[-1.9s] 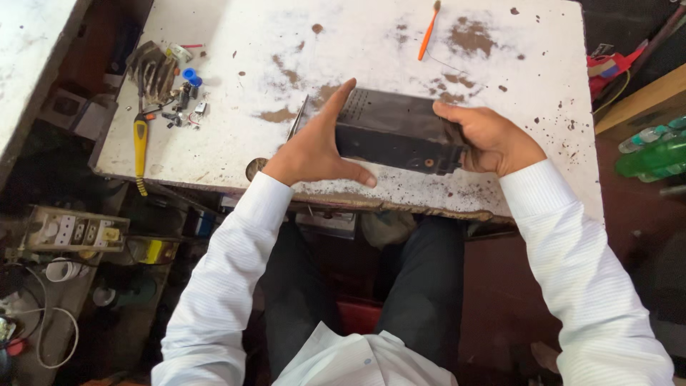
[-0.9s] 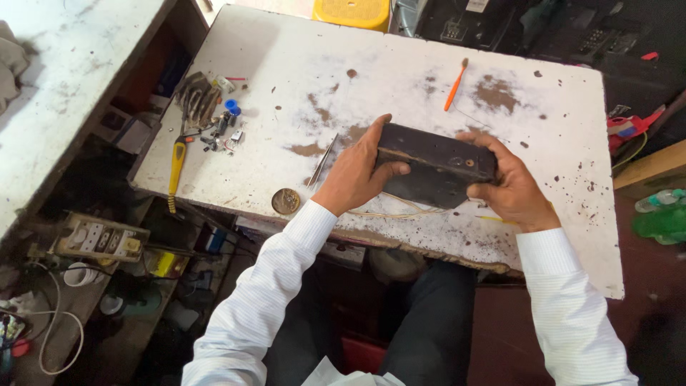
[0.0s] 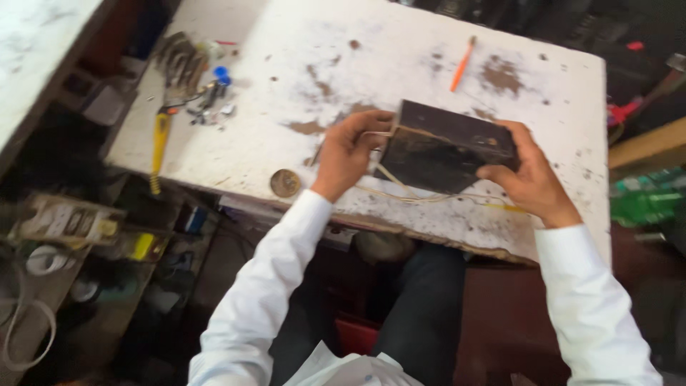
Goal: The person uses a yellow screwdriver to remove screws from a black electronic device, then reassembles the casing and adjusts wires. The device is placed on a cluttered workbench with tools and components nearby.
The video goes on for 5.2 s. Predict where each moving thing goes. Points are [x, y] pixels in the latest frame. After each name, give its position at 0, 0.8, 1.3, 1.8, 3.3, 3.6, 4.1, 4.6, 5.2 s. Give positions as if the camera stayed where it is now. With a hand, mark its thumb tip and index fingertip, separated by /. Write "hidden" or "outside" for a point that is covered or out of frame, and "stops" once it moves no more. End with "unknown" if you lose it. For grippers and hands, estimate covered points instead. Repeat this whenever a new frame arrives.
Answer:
black electronic device with wires: [447, 149] [449, 157] [456, 157] [465, 158] [452, 181] [442, 186] [433, 199] [419, 202] [418, 206]
left hand: [378, 137]/[389, 117] [431, 170]/[413, 123] [470, 194]/[439, 129] [492, 186]/[447, 131] [487, 232]/[461, 145] [483, 235]/[460, 163] [480, 249]/[460, 184] [473, 252]/[448, 190] [471, 250]/[446, 192]
right hand: [479, 172]/[488, 128] [471, 186]/[491, 132] [473, 182]/[498, 125] [512, 210]/[516, 190] [495, 188]/[498, 183] [514, 191]/[512, 184] [482, 210]/[487, 199] [471, 221]/[473, 211] [483, 217]/[481, 211]

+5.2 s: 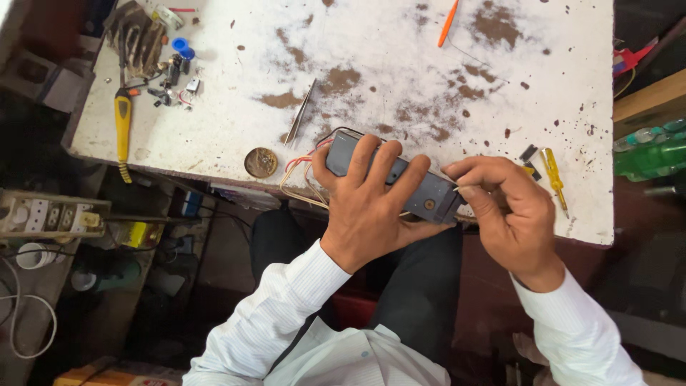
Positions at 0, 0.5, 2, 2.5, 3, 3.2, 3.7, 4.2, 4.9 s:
black electronic device with wires: [394, 178] [399, 188] [395, 210] [398, 199] [409, 162] [410, 158] [429, 152] [426, 166] [420, 173]
left hand: [453, 222]/[422, 161] [449, 224]/[427, 162] [424, 293]/[366, 230] [380, 212]/[345, 187] [415, 183]/[351, 137] [418, 179]/[339, 139] [461, 189]/[427, 120] [479, 227]/[437, 139] [469, 227]/[445, 155]
right hand: [464, 186]/[462, 179] [474, 185]/[474, 176] [456, 203]/[454, 200] [473, 203]/[471, 197] [484, 152]/[478, 149] [481, 153]/[476, 149] [496, 130]/[493, 124] [493, 128]/[486, 127] [481, 141]/[473, 140]

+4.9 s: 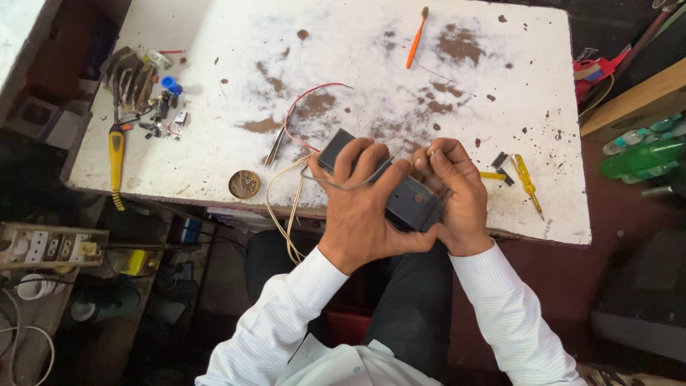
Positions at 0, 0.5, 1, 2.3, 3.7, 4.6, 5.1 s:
black electronic device with wires: [386, 184] [385, 218] [385, 226] [389, 232] [393, 185] [393, 177] [332, 226]
left hand: [435, 232]/[406, 166] [449, 261]/[408, 205] [449, 265]/[404, 213] [452, 264]/[403, 219] [427, 215]/[416, 159] [356, 330]/[351, 321] [306, 270]/[295, 243]
right hand: [439, 151]/[432, 151] [459, 188]/[460, 179] [476, 218]/[476, 207] [463, 237]/[463, 226] [431, 220]/[437, 170] [399, 210]/[413, 180] [364, 254]/[356, 221]

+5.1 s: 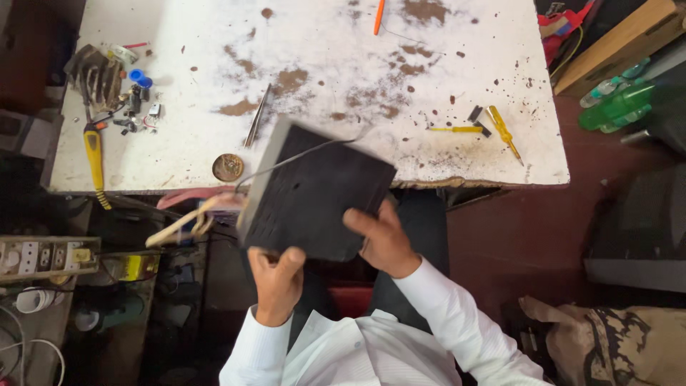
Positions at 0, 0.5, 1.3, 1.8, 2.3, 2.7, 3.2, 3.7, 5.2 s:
black electronic device with wires: [316, 193] [244, 245] [214, 278] [157, 326] [155, 363] [159, 347] [178, 331] [170, 335] [180, 334]
small round flux tin: [227, 167] [227, 167] [227, 167] [227, 167] [227, 167] [227, 167] [227, 167] [227, 167] [200, 164]
left hand: [296, 236]/[284, 216] [203, 278]/[206, 244] [175, 304]/[174, 273] [104, 359]/[116, 325] outside/[113, 365] [112, 375]/[126, 349] [138, 354]/[145, 331] [144, 362]/[134, 348] [127, 359]/[134, 334]
right hand: [350, 214]/[340, 186] [435, 124]/[434, 117] [418, 131]/[412, 122] [403, 131]/[407, 124] [299, 67]/[295, 62] [344, 102]/[347, 104] [338, 109]/[341, 115] [308, 58]/[318, 61] [210, 184]/[193, 149]

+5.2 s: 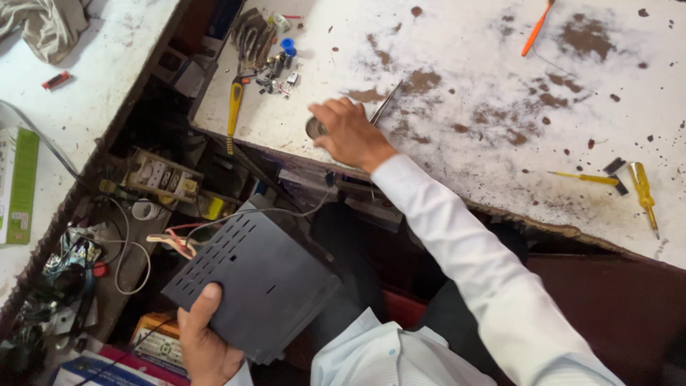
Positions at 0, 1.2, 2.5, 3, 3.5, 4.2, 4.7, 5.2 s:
black electronic device with wires: [255, 281] [387, 346] outside hidden hidden hidden hidden hidden
orange toothbrush: [537, 29] [537, 29] [537, 29] [537, 29] [537, 29] [541, 94] [377, 266] [309, 271]
thick yellow tester screwdriver: [643, 195] [643, 195] [643, 195] [643, 195] [677, 204] [678, 257] [685, 204] [506, 191]
thin yellow screwdriver: [591, 178] [591, 178] [591, 178] [591, 178] [616, 188] [526, 96] [369, 259] [333, 255]
small round flux tin: [317, 129] [300, 118] stops
pair of small black IC chips: [616, 175] [616, 175] [616, 175] [616, 175] [616, 175] [616, 175] [632, 191] [482, 166]
left hand: [211, 286]/[216, 264] [364, 346]/[375, 292] [570, 321]/[574, 303] [540, 282]/[539, 271] [590, 184]/[599, 170] [526, 112]/[514, 109] [378, 274]/[389, 256] [313, 272]/[314, 259]
right hand: [313, 149]/[310, 111] [559, 275]/[564, 233] outside outside [666, 215]/[681, 204] [647, 252]/[667, 251] [628, 204]/[649, 208] unknown

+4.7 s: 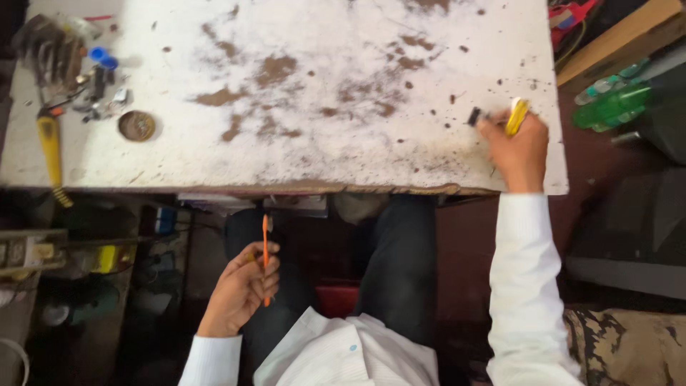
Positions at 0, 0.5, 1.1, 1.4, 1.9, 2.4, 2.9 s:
orange toothbrush: [266, 261] [208, 283] [204, 265] [259, 211] hidden hidden hidden
thick yellow tester screwdriver: [517, 117] [320, 168] outside [237, 229] hidden hidden hidden
thin yellow screwdriver: [251, 257] [197, 274] [141, 290] hidden hidden hidden hidden
pair of small black IC chips: [476, 117] [356, 126] [159, 141] [27, 151] stops
left hand: [267, 269]/[276, 247] [199, 290]/[197, 276] [191, 271]/[191, 252] [238, 196]/[241, 187] [230, 182]/[219, 166] [246, 190]/[244, 178] [271, 296]/[257, 256]

